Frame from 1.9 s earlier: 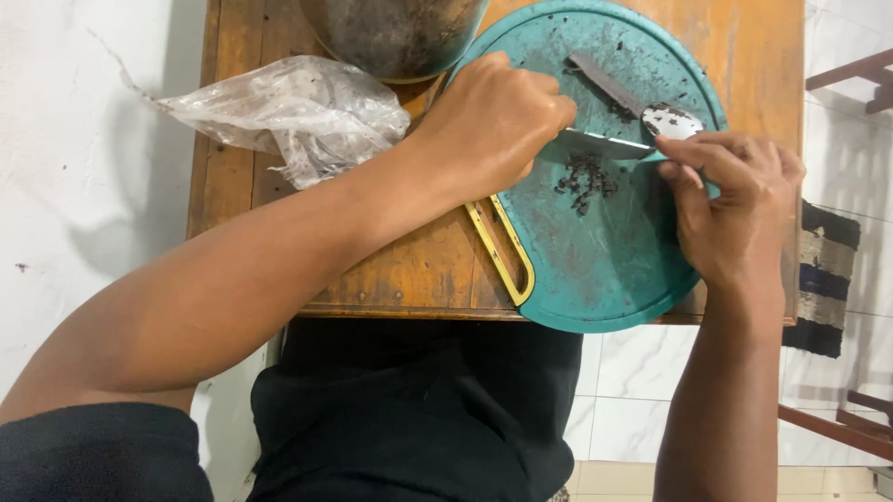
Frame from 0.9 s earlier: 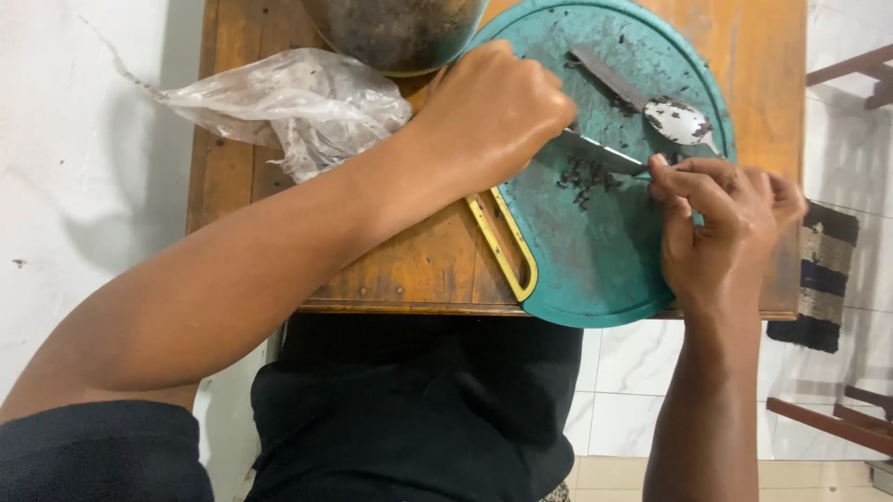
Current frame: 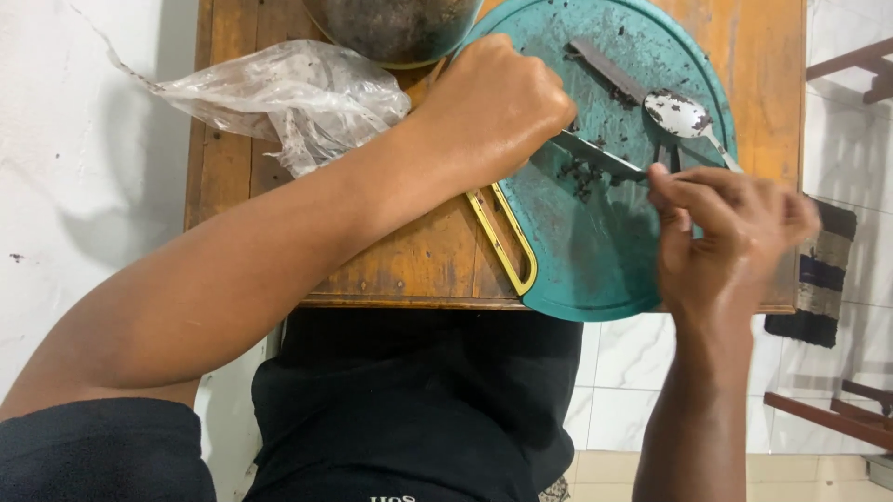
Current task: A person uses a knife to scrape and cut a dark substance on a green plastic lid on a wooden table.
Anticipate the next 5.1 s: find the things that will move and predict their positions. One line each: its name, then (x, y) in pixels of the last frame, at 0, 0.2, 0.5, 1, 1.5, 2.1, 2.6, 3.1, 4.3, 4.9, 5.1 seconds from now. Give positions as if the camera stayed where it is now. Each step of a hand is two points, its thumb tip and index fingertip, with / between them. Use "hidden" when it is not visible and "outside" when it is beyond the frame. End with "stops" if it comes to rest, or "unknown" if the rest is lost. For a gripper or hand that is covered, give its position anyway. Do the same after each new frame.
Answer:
knife with green handle: (622, 167) (624, 172) (622, 172) (636, 169) (634, 165) (631, 174) (614, 176) (637, 176) (643, 191) (642, 197) (633, 190)
left hand: (492, 98)/(514, 140) (503, 97)/(516, 142) (498, 99)/(513, 144) (519, 105)/(524, 148) (511, 106)/(518, 144) (524, 111)/(532, 149) (521, 104)/(526, 140) (521, 107)/(524, 147) (532, 113)/(533, 165) (536, 124)/(535, 163) (532, 113)/(529, 161)
right hand: (662, 185)/(654, 175) (660, 181)/(656, 181) (653, 185)/(661, 179) (666, 183)/(671, 173) (672, 174)/(676, 172) (663, 189)/(657, 195) (646, 197)/(640, 195) (682, 190)/(668, 180) (678, 202)/(678, 197) (677, 214)/(678, 207) (669, 205)/(666, 196)

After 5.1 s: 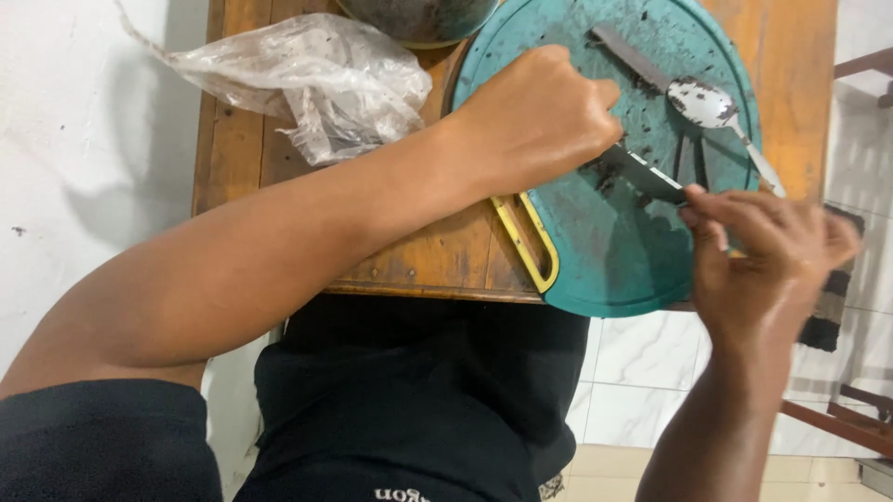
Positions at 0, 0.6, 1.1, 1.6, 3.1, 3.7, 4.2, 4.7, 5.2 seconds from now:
knife with green handle: (660, 185) (662, 184) (657, 192) (659, 207) (631, 178) (632, 175) (646, 169) (661, 157) (655, 144)
left hand: (559, 102)/(553, 152) (569, 107)/(562, 156) (572, 111)/(564, 149) (572, 121)/(565, 160) (529, 95)/(542, 131) (533, 95)/(538, 130) (538, 92)/(545, 134) (544, 91)/(548, 135) (532, 90)/(543, 133)
right hand: (695, 203)/(693, 193) (694, 198)/(690, 208) (685, 206)/(682, 223) (690, 219)/(704, 218) (689, 214)/(662, 189) (676, 196)/(653, 196) (689, 180)/(673, 185) (703, 150)/(693, 174) (695, 141)/(690, 151)

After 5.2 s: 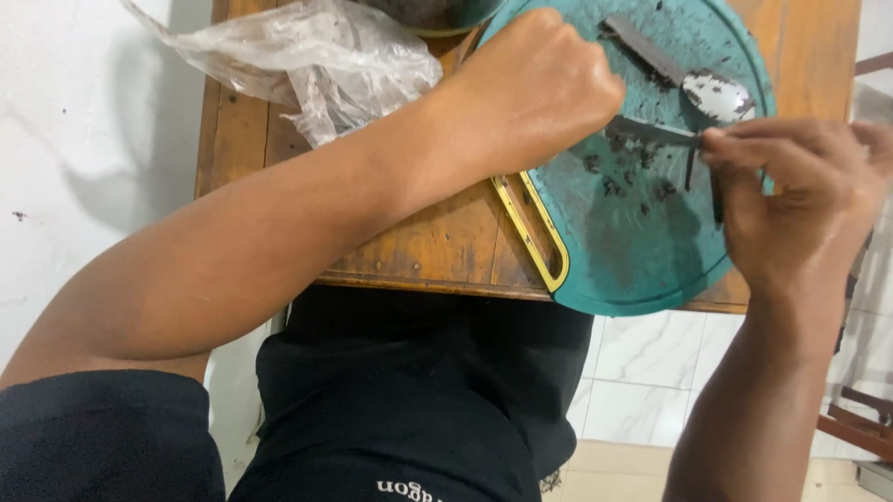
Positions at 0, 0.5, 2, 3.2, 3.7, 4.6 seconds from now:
knife with green handle: (670, 135) (664, 131) (667, 138) (662, 149) (650, 158) (630, 168)
left hand: (544, 77)/(553, 121) (553, 74)/(553, 111) (566, 71)/(565, 116) (530, 84)/(554, 123) (539, 80)/(555, 114) (531, 55)/(544, 96)
right hand: (712, 133)/(706, 143) (701, 132)/(699, 136) (700, 139)/(696, 162) (693, 146)/(698, 159) (683, 168)/(680, 173) (663, 212)/(655, 179)

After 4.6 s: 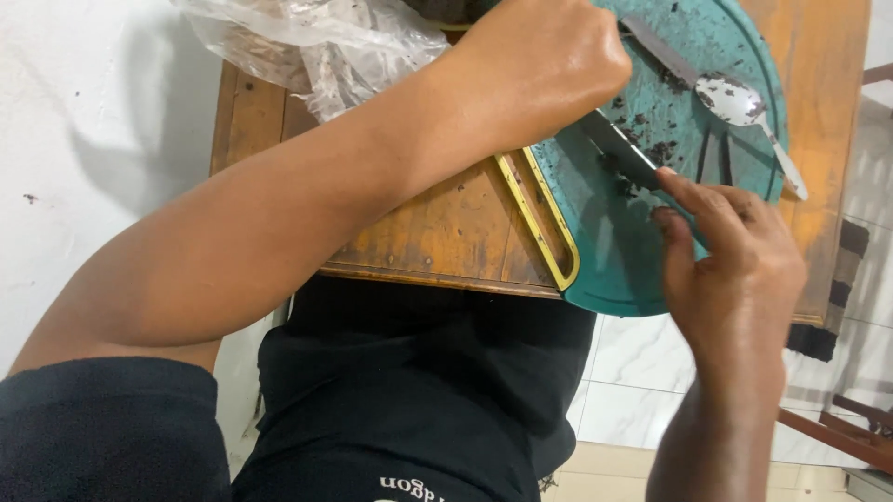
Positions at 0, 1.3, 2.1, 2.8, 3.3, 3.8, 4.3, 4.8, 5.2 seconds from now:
knife with green handle: (639, 165) (657, 152) (642, 159) (669, 151) (669, 154) (671, 150) (666, 163) (660, 177) (669, 172)
left hand: (542, 50)/(554, 91) (532, 63)/(549, 105) (540, 64)/(539, 103) (585, 116)/(567, 117) (561, 103)/(552, 125) (559, 110)/(561, 127) (557, 95)/(552, 135) (567, 114)/(561, 137) (599, 137)/(586, 131)
right hand: (672, 209)/(664, 175) (700, 157)/(685, 168) (690, 187)/(668, 180) (741, 173)/(714, 184) (733, 183)/(708, 174) (720, 177)/(705, 170) (715, 193)/(700, 191) (727, 202)/(707, 205) (727, 206)/(713, 198)

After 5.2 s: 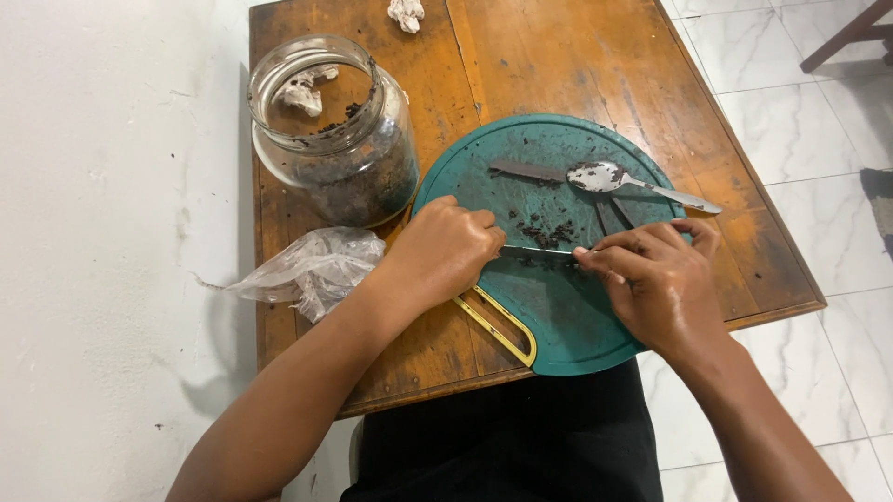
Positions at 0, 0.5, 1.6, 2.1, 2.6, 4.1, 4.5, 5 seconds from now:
knife with green handle: (551, 252) (550, 251) (552, 249) (548, 231) (545, 232) (532, 217) (537, 234) (541, 233)
left hand: (497, 247)/(488, 247) (479, 239)/(470, 262) (462, 242)/(470, 262) (487, 240)/(473, 254) (488, 241)/(470, 254) (486, 235)/(459, 249) (455, 238)/(465, 257) (453, 236)/(464, 256)
right hand: (599, 260)/(581, 260) (588, 256)/(576, 264) (594, 243)/(578, 258) (583, 218)/(573, 230) (576, 227)/(573, 236) (566, 187)/(557, 208) (572, 233)/(548, 229) (569, 245)/(547, 218)

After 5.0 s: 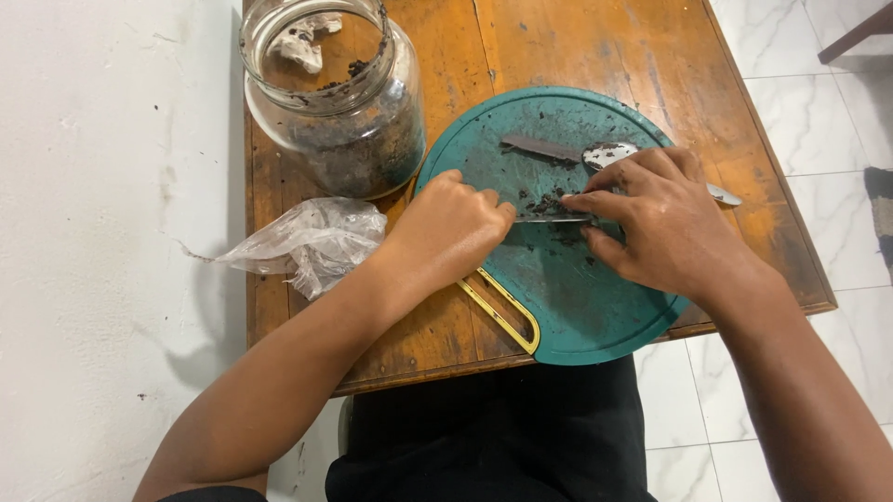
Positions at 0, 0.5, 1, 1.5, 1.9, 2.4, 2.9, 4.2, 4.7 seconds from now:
knife with green handle: (558, 219) (560, 191) (562, 194) (565, 198) (560, 199) (560, 196) (556, 188) (574, 201) (579, 198)
left hand: (464, 216)/(474, 237) (465, 209)/(470, 230) (494, 203)/(481, 227) (499, 204)/(477, 228) (493, 203)/(475, 227) (498, 207)/(482, 226) (502, 202)/(481, 225) (512, 207)/(498, 222) (482, 208)/(492, 225)
right hand: (587, 233)/(567, 203) (603, 187)/(587, 181) (618, 172)/(593, 185) (610, 180)/(594, 186) (613, 195)/(589, 197) (611, 191)/(591, 196) (607, 175)/(586, 186) (616, 185)/(609, 185) (622, 181)/(610, 190)

